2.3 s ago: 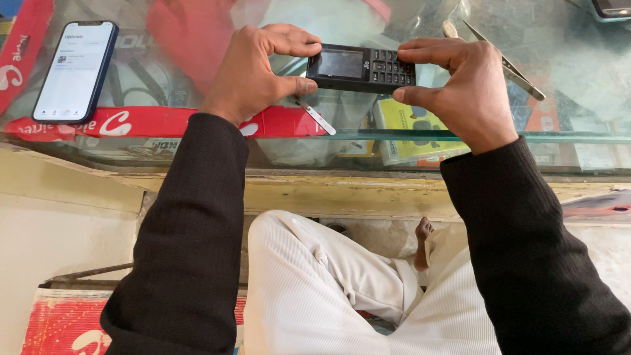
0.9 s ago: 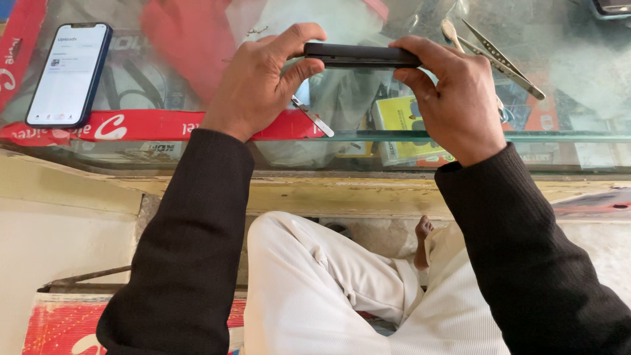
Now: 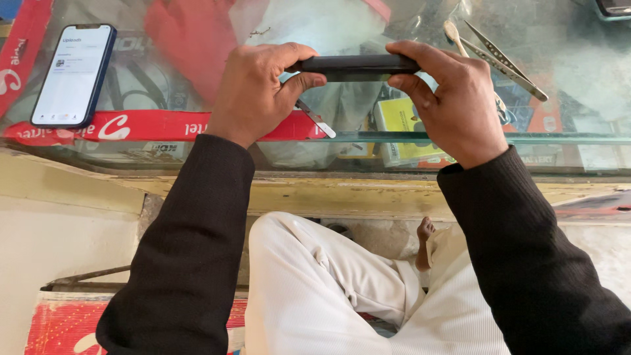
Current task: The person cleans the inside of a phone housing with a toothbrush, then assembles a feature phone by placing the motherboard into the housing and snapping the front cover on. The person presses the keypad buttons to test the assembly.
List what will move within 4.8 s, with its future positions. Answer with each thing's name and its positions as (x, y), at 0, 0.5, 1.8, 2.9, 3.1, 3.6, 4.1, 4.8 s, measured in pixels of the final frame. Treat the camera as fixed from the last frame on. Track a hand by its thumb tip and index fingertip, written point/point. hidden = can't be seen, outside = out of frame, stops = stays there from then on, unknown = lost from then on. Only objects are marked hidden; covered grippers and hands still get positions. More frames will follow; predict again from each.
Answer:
black Jio feature phone: (355, 67) (356, 69) (345, 68) (351, 63) (346, 67) (351, 51) (354, 61) (355, 60)
left hand: (328, 77)/(316, 60) (330, 82)/(310, 60) (316, 68)/(312, 45) (321, 86)/(312, 36) (319, 72)/(314, 36) (319, 67)/(317, 35) (326, 71)/(298, 71) (324, 87)/(310, 26)
right hand: (391, 79)/(392, 48) (393, 83)/(398, 46) (376, 76)/(379, 54) (383, 74)/(385, 31) (375, 102)/(383, 37) (396, 62)/(385, 38) (385, 68)/(390, 36) (386, 56)/(390, 57)

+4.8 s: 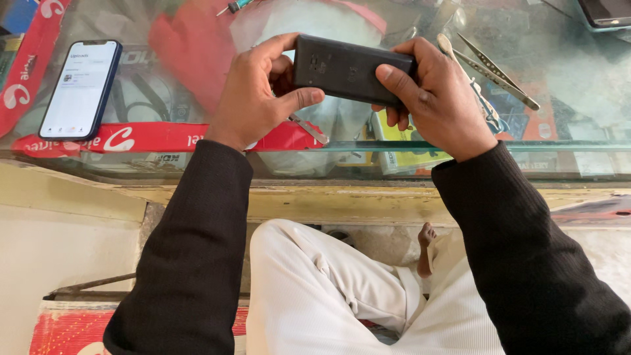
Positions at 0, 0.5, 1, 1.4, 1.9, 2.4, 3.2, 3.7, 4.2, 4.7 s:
black Jio feature phone: (353, 71) (348, 77) (345, 73) (350, 69) (348, 63) (310, 69) (325, 67) (334, 46) (334, 51) (344, 50)
left hand: (323, 97)/(309, 39) (298, 54)/(305, 70) (302, 53)/(305, 47) (308, 90)/(308, 40) (315, 69)/(310, 36) (307, 79)/(269, 5) (310, 73)/(290, 2) (319, 78)/(326, 62) (322, 78)/(330, 70) (333, 83)/(336, 75)
right hand: (382, 68)/(387, 68) (370, 95)/(382, 72) (362, 111)/(371, 65) (367, 100)/(375, 61) (372, 88)/(367, 50) (338, 90)/(326, 69) (355, 87)/(335, 72) (357, 84)/(338, 52) (362, 80)/(340, 57) (372, 75)/(347, 55)

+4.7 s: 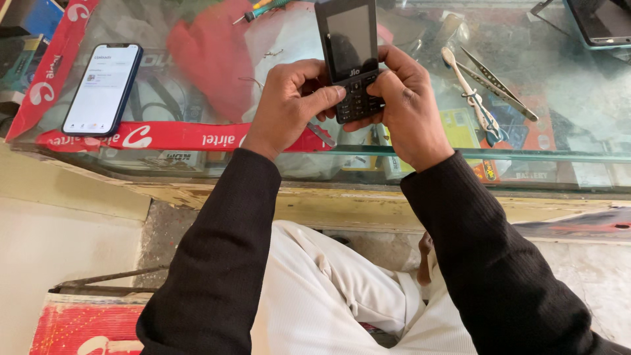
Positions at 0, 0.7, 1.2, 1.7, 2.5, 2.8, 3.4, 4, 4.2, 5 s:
left hand: (340, 90)/(344, 83) (336, 95)/(334, 36) (331, 93)/(334, 43) (333, 93)/(338, 53) (331, 85)/(341, 52) (335, 87)/(343, 56) (338, 105)/(343, 52) (336, 103)/(344, 54) (336, 105)/(344, 61) (340, 104)/(343, 79)
right hand: (378, 83)/(355, 64) (365, 98)/(347, 53) (367, 85)/(346, 54) (370, 83)/(346, 58) (371, 82)/(353, 59) (372, 80)/(349, 57) (354, 101)/(353, 58) (355, 106)/(352, 61) (354, 106)/(354, 60) (366, 98)/(351, 54)

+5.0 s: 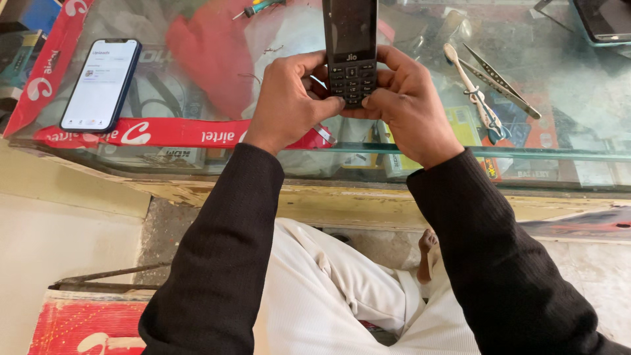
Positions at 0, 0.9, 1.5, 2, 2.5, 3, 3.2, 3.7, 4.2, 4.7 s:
left hand: (341, 101)/(343, 76) (338, 94)/(345, 77) (335, 85)/(342, 78) (336, 85)/(341, 79) (335, 77)/(340, 81) (341, 83)/(336, 86) (340, 82)/(334, 88) (340, 82)/(334, 87) (337, 80)/(342, 84) (337, 82)/(340, 86)
right hand: (367, 95)/(352, 51) (351, 94)/(353, 62) (364, 90)/(349, 59) (352, 89)/(352, 65) (353, 78)/(355, 69) (361, 77)/(350, 67) (358, 75)/(351, 67) (359, 75)/(353, 72) (359, 81)/(355, 73) (372, 74)/(357, 73)

